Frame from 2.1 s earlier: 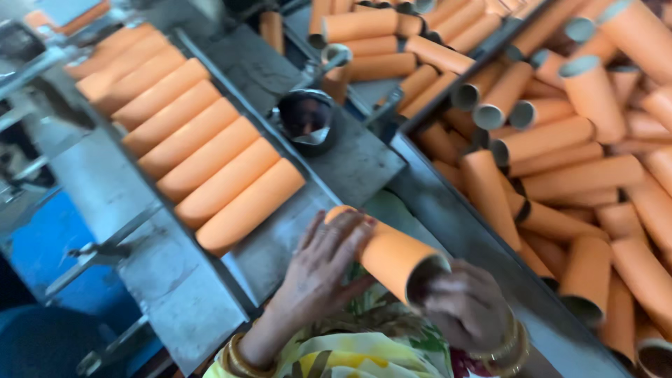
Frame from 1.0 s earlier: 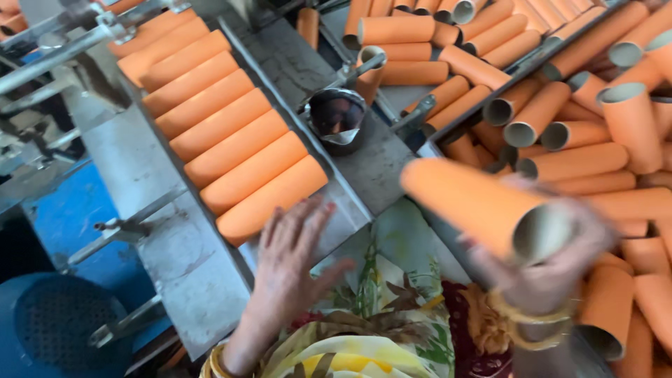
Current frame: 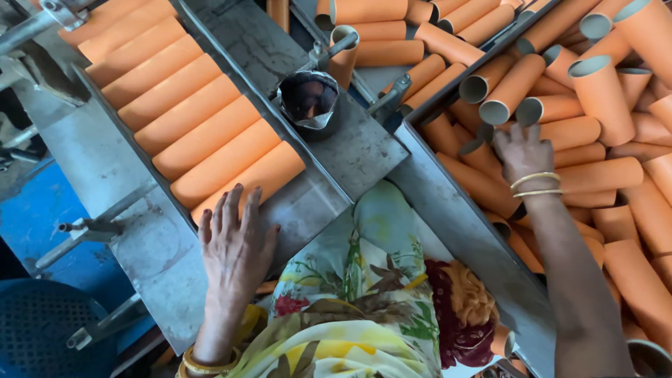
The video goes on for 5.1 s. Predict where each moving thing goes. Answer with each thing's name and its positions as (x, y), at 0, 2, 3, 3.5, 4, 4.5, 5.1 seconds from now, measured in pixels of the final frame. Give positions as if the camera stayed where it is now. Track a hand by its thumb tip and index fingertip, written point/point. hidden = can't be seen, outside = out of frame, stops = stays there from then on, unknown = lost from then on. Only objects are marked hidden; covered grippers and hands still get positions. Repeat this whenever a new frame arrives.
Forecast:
orange cardboard tube: (250, 185) (60, 141) stops
pair of orange cardboard tubes: hidden hidden (258, 195) (255, 196) (140, 175) stops
orange cardboard tube: hidden hidden hidden hidden (438, 179) (261, 211) (257, 208)
left hand: (273, 231)/(255, 190) (259, 212)/(231, 182) (280, 233)/(256, 192) (279, 231)/(253, 191) (346, 262)/(318, 202) (273, 235)/(257, 189) (283, 230)/(264, 192)

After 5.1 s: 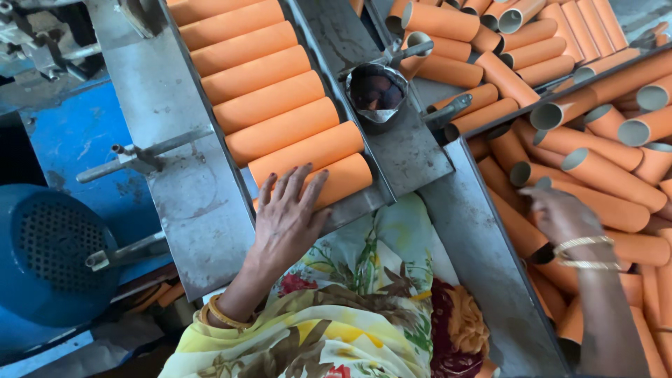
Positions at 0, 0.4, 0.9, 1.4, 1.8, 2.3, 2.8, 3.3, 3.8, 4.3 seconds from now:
orange cardboard tube: (315, 184) (298, 169) (299, 156) (301, 157) (293, 141) (283, 123) (282, 126) (276, 117) (255, 86) (255, 86)
orange cardboard tube: hidden hidden (587, 214) (491, 206) (380, 197) (305, 155) (302, 155) (300, 145) (268, 115) (268, 115)
orange cardboard tube: hidden hidden hidden hidden hidden hidden hidden (555, 182) (519, 204) (293, 146)
left hand: (328, 212)/(323, 171) (351, 225)/(351, 182) (301, 182)/(291, 134) (303, 183)/(289, 134) (296, 164)/(279, 120) (311, 175)/(285, 123) (306, 177)/(286, 127) (300, 171)/(282, 127) (387, 250)/(396, 178) (294, 184)/(287, 130)
right hand: (544, 216)/(529, 194) (545, 214)/(544, 191) (553, 212)/(576, 190) unknown

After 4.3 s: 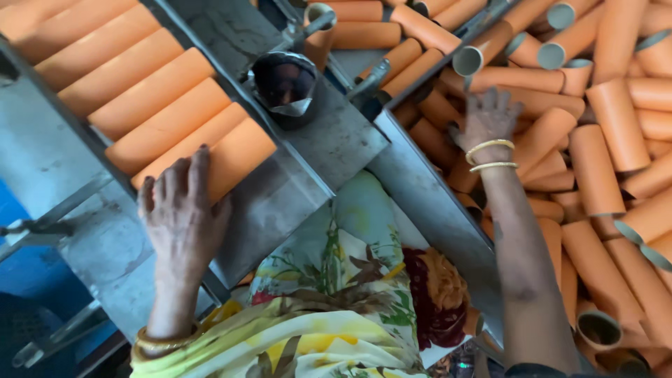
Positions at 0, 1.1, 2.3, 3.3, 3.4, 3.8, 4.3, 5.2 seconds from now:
orange cardboard tube: (212, 163) (175, 160) hidden hidden hidden hidden hidden hidden
orange cardboard tube: hidden (402, 221) (237, 192) (170, 108) stops
orange cardboard tube: hidden hidden hidden (384, 233) (357, 225) (231, 178) (243, 178) (194, 132)
left hand: (231, 199)/(204, 145) (333, 259)/(329, 204) (250, 214)/(233, 161) (343, 268)/(332, 190) (332, 260)/(312, 181) (236, 201)/(214, 162) (250, 207)/(231, 161) (321, 262)/(315, 187)
right hand: (450, 128)/(470, 93) (492, 192)/(492, 185) (529, 151)/(527, 120) (380, 262)/(381, 186) (370, 242)/(374, 174) (490, 145)/(523, 123) (486, 156)/(506, 138) (421, 280)/(414, 254)

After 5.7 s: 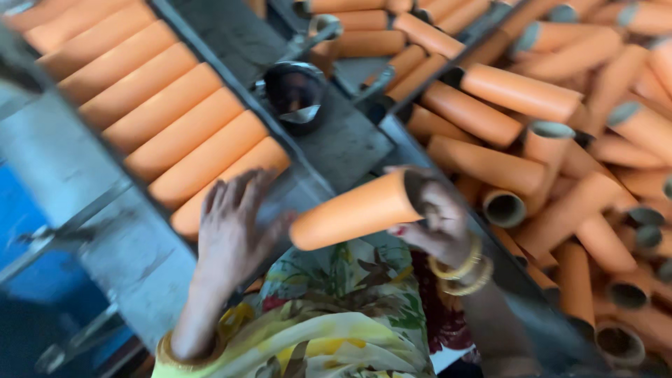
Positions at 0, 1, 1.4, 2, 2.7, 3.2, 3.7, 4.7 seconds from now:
orange cardboard tube: (231, 187) (221, 161) stops
orange cardboard tube: (357, 210) (287, 177) (353, 158) (353, 158) hidden hidden hidden hidden
orange cardboard tube: hidden (526, 78) (355, 218) (249, 196) (213, 172) stops
orange cardboard tube: hidden hidden (585, 150) (549, 130) (337, 207) (266, 202) (225, 188) (196, 154)
orange cardboard tube: hidden hidden hidden hidden hidden (507, 99) (524, 84) (253, 189)
orange cardboard tube: hidden (473, 114) (473, 114) (473, 114) (473, 114) (473, 114) (485, 131) (334, 204)
left hand: (290, 220)/(270, 172) (289, 217)/(273, 169) (336, 242)/(342, 183) (275, 217)/(261, 169) (307, 242)/(306, 183) (268, 221)/(259, 177) (261, 211)/(233, 175) (252, 224)/(228, 181)
right hand: (396, 227)/(398, 192) (520, 102)/(563, 68) (398, 236)/(397, 175) (525, 139)/(557, 104) (482, 164)/(503, 134) (488, 139)/(515, 117) (542, 119)/(564, 99) (390, 188)/(394, 170)

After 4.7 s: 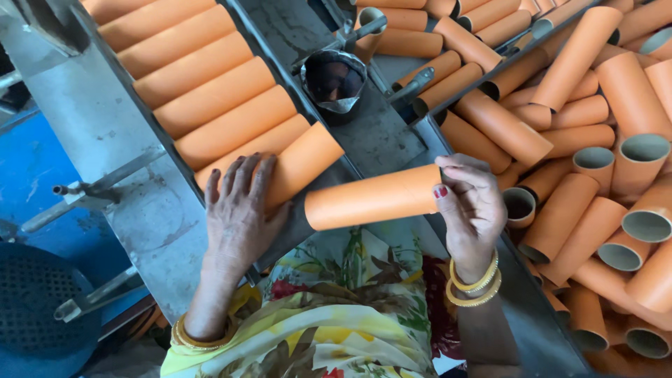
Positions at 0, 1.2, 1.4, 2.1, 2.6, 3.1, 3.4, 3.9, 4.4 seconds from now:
orange cardboard tube: (292, 170) (285, 157) (283, 156) (281, 159) (280, 157) (200, 117) stops
orange cardboard tube: (376, 196) (312, 184) (312, 184) (317, 185) (319, 185) (215, 151) stops
pair of orange cardboard tubes: hidden (483, 136) (483, 136) (486, 138) (485, 131) (563, 124) (385, 191) (296, 178) (274, 156)
left hand: (285, 204)/(270, 159) (302, 211)/(280, 163) (297, 208)/(280, 164) (293, 208)/(279, 167) (294, 207)/(278, 166) (284, 201)/(263, 162) (259, 196)/(242, 163) (240, 202)/(219, 168) (254, 173)/(236, 135)
right hand: (435, 189)/(444, 172) (520, 149)/(522, 151) (525, 142)/(524, 148) (531, 142)/(557, 133) (509, 149)/(532, 127) (585, 161)/(597, 160) (443, 194)/(443, 178) (357, 172)/(357, 137) (323, 161)/(313, 141)

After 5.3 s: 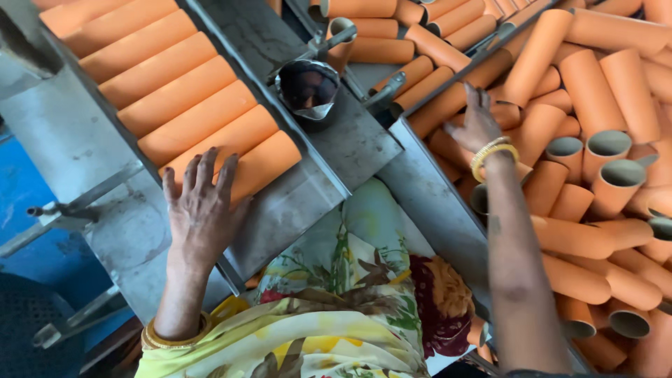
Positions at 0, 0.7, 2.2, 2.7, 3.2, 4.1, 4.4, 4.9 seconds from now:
pair of orange cardboard tubes: (233, 159) (221, 148) hidden hidden hidden hidden hidden hidden
orange cardboard tube: hidden (474, 129) (398, 165) (258, 166) (261, 167) (193, 150) stops
pair of orange cardboard tubes: hidden hidden hidden hidden hidden (549, 128) (360, 170) (245, 177)
left hand: (249, 199)/(233, 155) (257, 203)/(241, 161) (337, 237)/(326, 167) (256, 202)/(245, 150) (260, 195)/(243, 154) (252, 193)/(230, 158) (208, 195)/(190, 163) (267, 213)/(231, 158)
right hand: (445, 127)/(469, 84) (467, 152)/(484, 100) (407, 206)/(421, 200) (490, 112)/(521, 86) (479, 107)/(505, 75) (583, 147)/(591, 136) (418, 164)/(420, 141) (330, 148)/(338, 100)

